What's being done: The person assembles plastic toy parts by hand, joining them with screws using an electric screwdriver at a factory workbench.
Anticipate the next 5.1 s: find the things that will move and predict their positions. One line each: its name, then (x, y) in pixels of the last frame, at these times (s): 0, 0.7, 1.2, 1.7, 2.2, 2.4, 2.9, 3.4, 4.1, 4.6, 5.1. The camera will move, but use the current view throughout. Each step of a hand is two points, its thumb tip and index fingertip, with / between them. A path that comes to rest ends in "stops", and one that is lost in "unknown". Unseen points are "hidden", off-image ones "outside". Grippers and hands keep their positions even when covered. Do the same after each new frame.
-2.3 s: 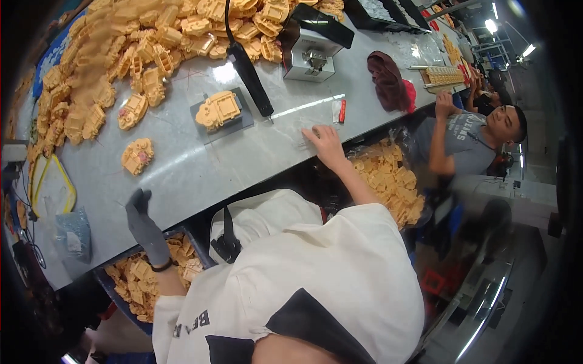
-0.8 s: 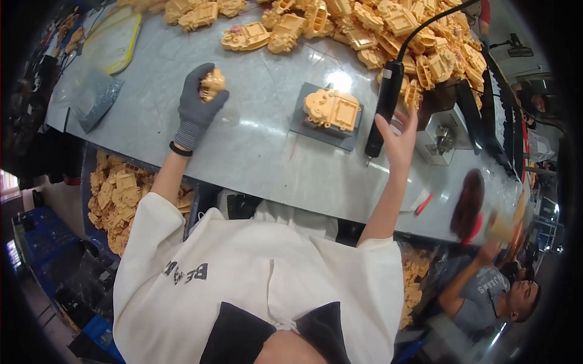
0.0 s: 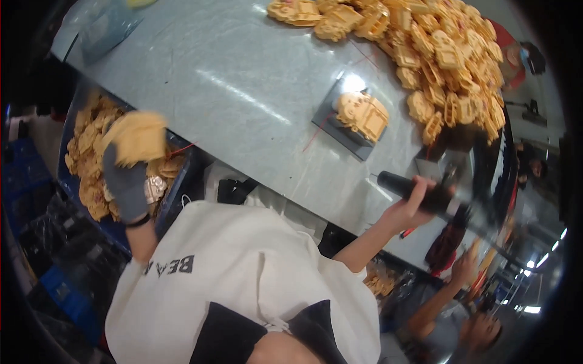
black electric screwdriver: (422, 195) (423, 218) (419, 215) (429, 209) (416, 231) (428, 213) (424, 219) (423, 218) (425, 220) (425, 217) (487, 216)
orange plastic toy housing: (294, 11) (294, 11) (294, 11) (294, 11) (293, 45) (342, 135) (346, 146) (367, 140) (353, 151) (367, 148) (355, 151)
gray square assembly jig: (352, 120) (352, 120) (352, 120) (352, 120) (352, 120) (352, 120) (352, 120) (356, 147) (356, 154) (369, 153) (358, 156)
left hand: (115, 145)/(121, 126) (357, 143)/(385, 112) (344, 139)/(348, 93) (100, 150)/(78, 146) (290, 52)/(290, 22) (326, 133)/(344, 102) (329, 168)/(358, 133) (332, 159)/(376, 138) (325, 164)/(358, 130) (346, 183)/(386, 144) (332, 167)/(358, 126)
right hand: (423, 182)/(449, 183) (423, 207)/(442, 209) (414, 205)/(434, 203) (416, 193)/(437, 190) (410, 210)/(427, 211) (413, 195)/(433, 197) (412, 198)/(432, 200) (415, 202)/(435, 204) (414, 196)/(432, 202) (415, 195)/(435, 201) (491, 202)/(501, 211)

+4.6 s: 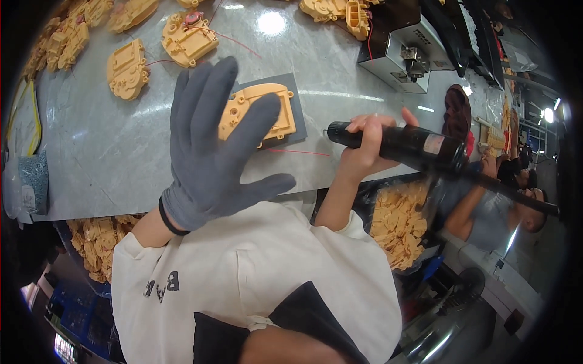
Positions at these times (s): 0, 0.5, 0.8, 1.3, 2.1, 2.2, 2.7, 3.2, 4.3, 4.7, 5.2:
black electric screwdriver: (397, 144) (484, 99) (469, 92) (471, 70) (419, 163) (418, 166) (410, 164) (408, 164) (371, 171) (344, 174) (492, 119)
orange plastic toy housing: (257, 115) (265, 115) (291, 118) (291, 120) (294, 120) stops
gray square assembly jig: (269, 114) (275, 113) (293, 121) (293, 122) (297, 121) (296, 122) (295, 122) (297, 121) (295, 119) (293, 118) (300, 121)
left hand: (273, 159)/(273, 93) (257, 144)/(247, 86) (274, 144)/(282, 86) (278, 145)/(284, 87) (278, 150)/(292, 90) (278, 151)/(292, 91) (280, 148)/(293, 91) (278, 149)/(293, 92) (281, 144)/(291, 88) (285, 139)/(292, 87) (283, 147)/(291, 89)
right hand: (372, 117)/(405, 109) (483, 76)/(501, 82) (454, 69)/(470, 66) (463, 48)/(478, 50) (391, 150)/(434, 105) (388, 152)/(433, 110) (382, 150)/(427, 118) (363, 148)/(412, 127) (316, 158)/(375, 115) (297, 166)/(335, 121) (486, 95)/(506, 88)

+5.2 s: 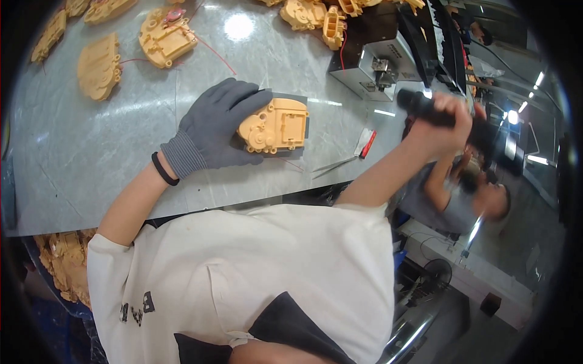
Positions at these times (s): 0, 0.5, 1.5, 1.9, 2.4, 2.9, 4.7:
black electric screwdriver: (458, 127) (421, 125) (377, 143) (365, 141) (364, 142) (403, 112) (444, 178)
gray square assembly jig: (275, 126) (274, 124) (274, 121) (274, 120) (274, 120) (274, 122) (233, 115)
left hand: (257, 151)/(270, 94) (255, 151)/(267, 90) (253, 142)/(248, 125) (251, 138)/(252, 123) (252, 139)/(249, 123) (260, 144)/(260, 100) (257, 132)/(236, 86)
right hand: (454, 106)/(474, 101) (408, 108)/(428, 98) (379, 139)/(408, 93) (362, 139)/(394, 91) (351, 135)/(389, 89) (383, 95)/(415, 59) (460, 179)/(480, 161)

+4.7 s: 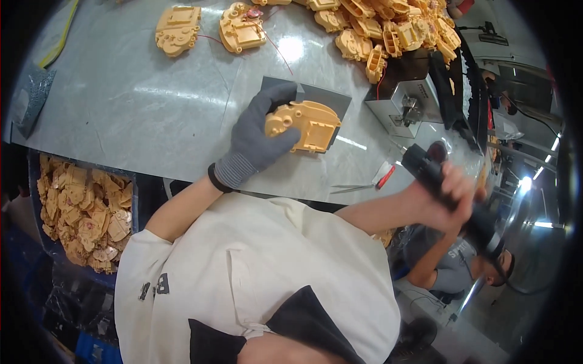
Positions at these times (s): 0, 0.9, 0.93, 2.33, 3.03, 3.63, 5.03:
black electric screwdriver: (452, 198) (402, 153) (401, 155) (396, 159) (458, 125) (460, 123) (427, 184)
orange plastic toy housing: (178, 30) (178, 30) (178, 30) (283, 98) (291, 111) (287, 118) (333, 113)
gray square assembly jig: (304, 109) (304, 109) (304, 109) (304, 109) (301, 111) (297, 114) (334, 120)
left hand: (297, 127)/(289, 85) (47, 194)/(36, 190) (66, 145)/(45, 138) (259, 116)/(299, 92) (271, 140)/(302, 110) (265, 148)/(282, 92) (351, 128)/(374, 89)
right hand: (466, 199)/(486, 184) (384, 134)/(407, 128) (383, 135)/(406, 130) (375, 137)/(403, 133) (452, 106)/(465, 108) (450, 105)/(463, 108) (426, 181)/(458, 158)

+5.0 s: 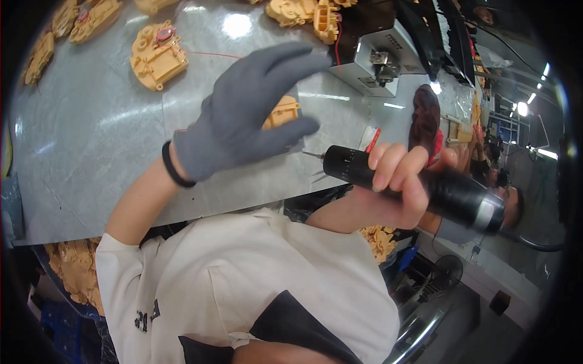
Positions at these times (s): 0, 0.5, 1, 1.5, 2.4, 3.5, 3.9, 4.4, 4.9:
black electric screwdriver: (414, 182) (427, 178) (421, 185) (396, 169) (390, 158) (401, 109) (394, 162) (365, 171) (353, 174)
orange plastic toy housing: (278, 114) (278, 114) (278, 114) (263, 125) (269, 122) (263, 125) (261, 125) stops
gray square assembly jig: (282, 127) (282, 127) (282, 127) (263, 124) (260, 119) (256, 120) (255, 121) (248, 121) (248, 122)
left hand: (307, 123)/(322, 66) (346, 63)/(355, 45) (347, 67)/(358, 39) (275, 157)/(280, 102) (284, 147)/(281, 105) (259, 154)/(249, 107) (263, 162)/(248, 121) (257, 160)/(246, 149) (254, 163)/(245, 154)
right hand: (413, 182)/(455, 139) (424, 179)/(456, 146) (417, 183)/(459, 140) (382, 162)/(425, 114) (369, 152)/(411, 116) (378, 80)/(407, 78) (421, 171)/(454, 136) (394, 191)/(432, 137) (377, 195)/(406, 143)

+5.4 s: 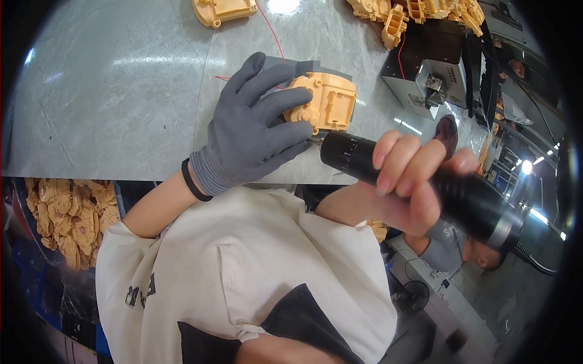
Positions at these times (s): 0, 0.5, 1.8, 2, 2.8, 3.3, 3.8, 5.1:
black electric screwdriver: (424, 182) (420, 179) (413, 167) (416, 173) (419, 171) (417, 168) (411, 171) (469, 151)
left hand: (298, 140)/(306, 126) (303, 138)/(312, 91) (297, 133)/(313, 95) (294, 132)/(313, 95) (294, 132)/(313, 96) (295, 132)/(313, 96) (300, 135)/(313, 95) (294, 133)/(300, 79)
right hand: (425, 197)/(476, 155) (410, 183)/(468, 146) (399, 167)/(454, 132) (407, 179)/(467, 140) (416, 174)/(468, 136) (409, 175)/(459, 132) (392, 176)/(442, 139) (468, 133)/(485, 124)

